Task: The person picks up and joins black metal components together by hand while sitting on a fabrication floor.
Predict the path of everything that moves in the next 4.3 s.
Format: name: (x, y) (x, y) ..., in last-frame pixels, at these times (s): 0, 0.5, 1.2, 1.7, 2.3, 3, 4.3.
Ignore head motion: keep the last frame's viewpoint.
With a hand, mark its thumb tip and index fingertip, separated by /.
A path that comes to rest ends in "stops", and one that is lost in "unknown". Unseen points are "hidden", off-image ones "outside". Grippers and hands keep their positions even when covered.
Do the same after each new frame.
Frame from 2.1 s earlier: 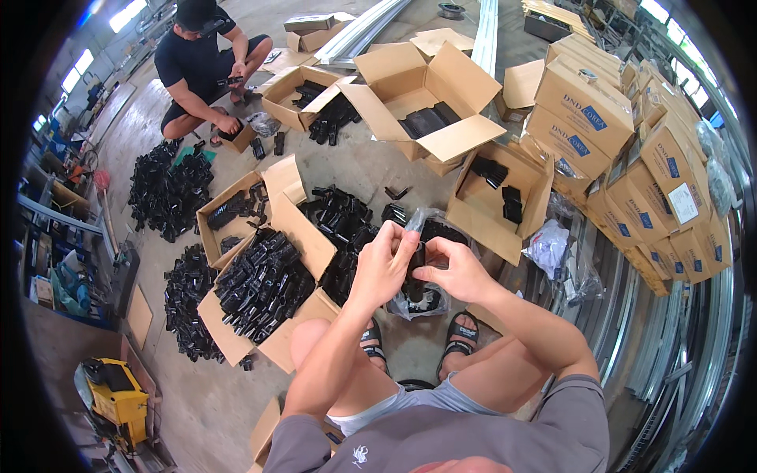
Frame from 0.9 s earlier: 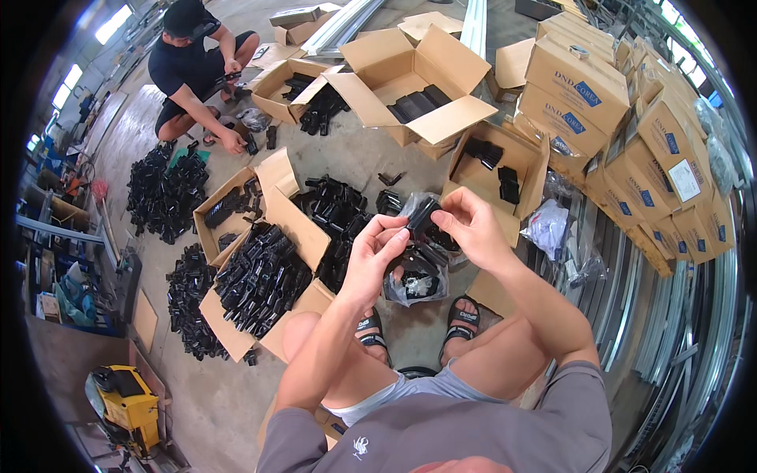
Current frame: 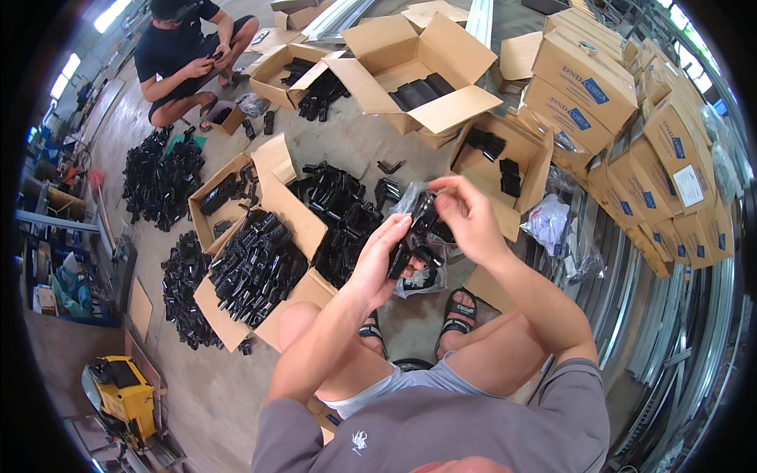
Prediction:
black metal pipe joint assembly: (416, 227) (380, 209) (394, 197) (385, 196) (400, 203) (418, 210) (419, 211)
left hand: (404, 218)/(415, 222) (366, 198)/(376, 202) (382, 196)/(387, 191) (369, 191)/(375, 188) (383, 204)/(387, 196) (410, 223)/(401, 205) (417, 228)/(405, 208)
right hand: (440, 192)/(436, 190) (423, 270)/(424, 267) (410, 276)/(415, 270) (412, 263)/(417, 259) (432, 200)/(422, 189) (435, 222)/(433, 215) (435, 225)/(435, 220)

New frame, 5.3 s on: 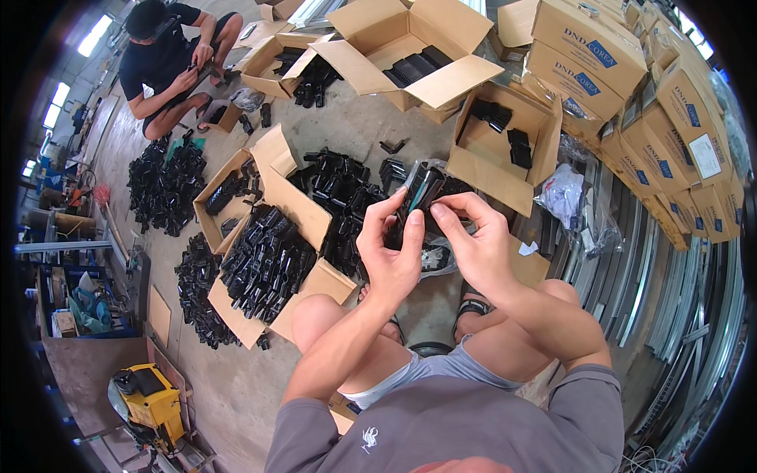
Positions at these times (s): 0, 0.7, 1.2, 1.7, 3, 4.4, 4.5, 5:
left hand: (415, 213)/(401, 195) (416, 214)/(402, 196) (415, 214)/(401, 195) (414, 214)/(402, 195) (328, 206)/(309, 191) (395, 187)/(387, 167) (396, 172)/(390, 151) (375, 151)/(377, 145)
right hand: (436, 211)/(438, 208) (435, 212)/(436, 207) (436, 208)/(439, 202) (434, 213)/(436, 203) (463, 229)/(455, 219) (502, 159)/(504, 163) (501, 162)/(503, 165) (428, 166)/(428, 165)

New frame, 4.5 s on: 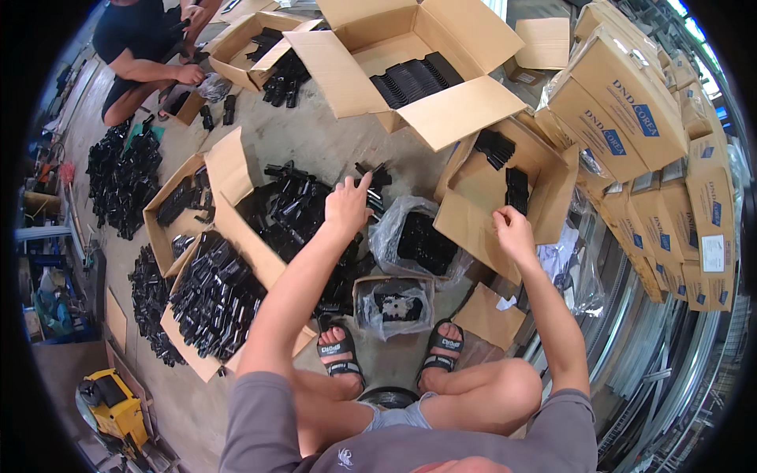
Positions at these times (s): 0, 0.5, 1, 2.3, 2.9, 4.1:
black L-shaped metal bracket: hidden (364, 173) (254, 188) (386, 306) (414, 316) (392, 319)
black L-shaped metal bracket: hidden hidden (363, 204) (467, 336) (458, 332) (433, 322)
left hand: (371, 209)/(367, 181) (350, 180)/(353, 171) (267, 185)/(262, 175) (366, 310)/(416, 294) (439, 354)/(445, 317) (427, 360)/(429, 324)
right hand: (497, 213)/(497, 214) (413, 214)/(413, 211) (378, 207)/(378, 207) (506, 335)/(510, 330) (491, 322)/(495, 311) (472, 321)/(472, 310)

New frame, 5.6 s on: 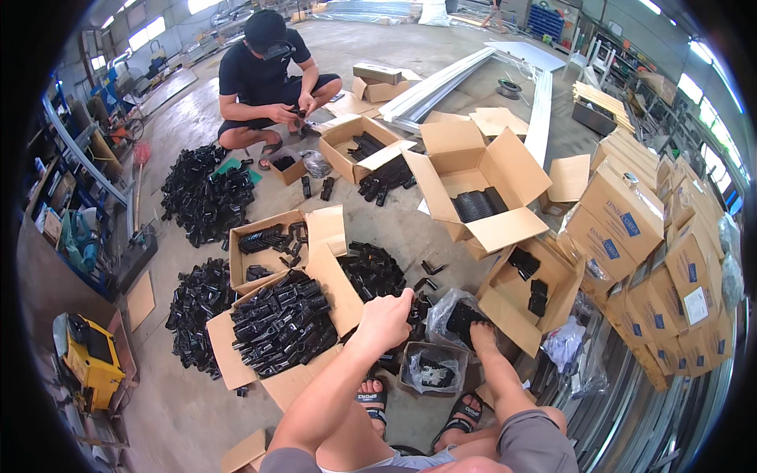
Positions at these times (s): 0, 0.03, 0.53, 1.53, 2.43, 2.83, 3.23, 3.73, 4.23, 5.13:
black L-shaped metal bracket: (416, 303) (417, 301) (425, 295) (440, 310) (464, 329) (465, 328) (469, 321) (436, 285) (431, 287) (436, 282)
black L-shaped metal bracket: hidden hidden hidden hidden (490, 333) (489, 332) (489, 330) (463, 284) stops
black metal joint plate: hidden hidden (455, 323) (463, 325) (470, 310) (471, 307) (471, 310) (452, 287) (447, 288) (450, 282)
left hand: (405, 325)/(404, 298) (405, 324)/(404, 298) (423, 332)/(424, 305) (452, 345)/(443, 316) (468, 346)/(464, 329) (471, 342)/(465, 325) (473, 339)/(471, 323) (439, 298)/(443, 292) stops
right hand: (474, 328)/(474, 323) (474, 328)/(474, 323) (473, 324)/(472, 316) (484, 325)/(492, 305) (500, 341)/(493, 321) (497, 336)/(493, 318) (499, 323)/(495, 313) (449, 364)/(451, 361) (430, 367)/(430, 368) (479, 300)/(479, 295)

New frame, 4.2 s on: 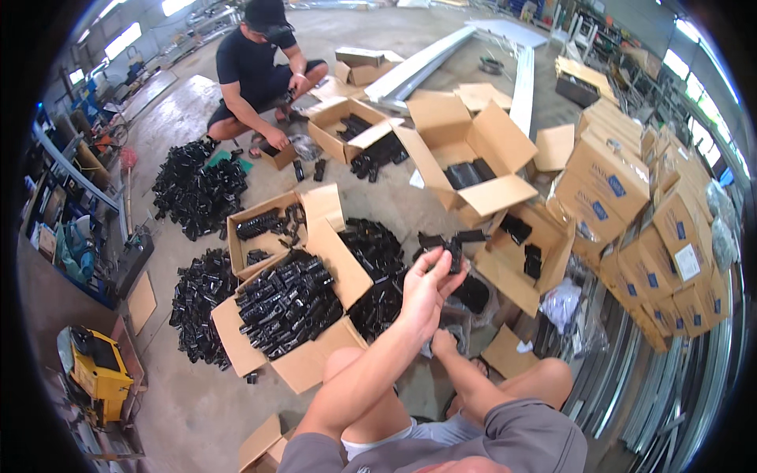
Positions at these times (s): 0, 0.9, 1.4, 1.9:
black L-shaped metal bracket: (438, 245) (441, 239) (462, 245) (461, 246)
black L-shaped metal bracket: (464, 240) (466, 235) (489, 249) (491, 251)
black metal joint plate: (453, 245) (455, 238) (476, 251) (476, 253)
left hand: (445, 253)/(450, 250) (449, 252)/(447, 245) (472, 269)/(463, 253) (474, 271)/(464, 255)
right hand: (437, 336)/(437, 337) (483, 255)/(483, 250) (489, 261)/(488, 251) (488, 266)/(489, 254)

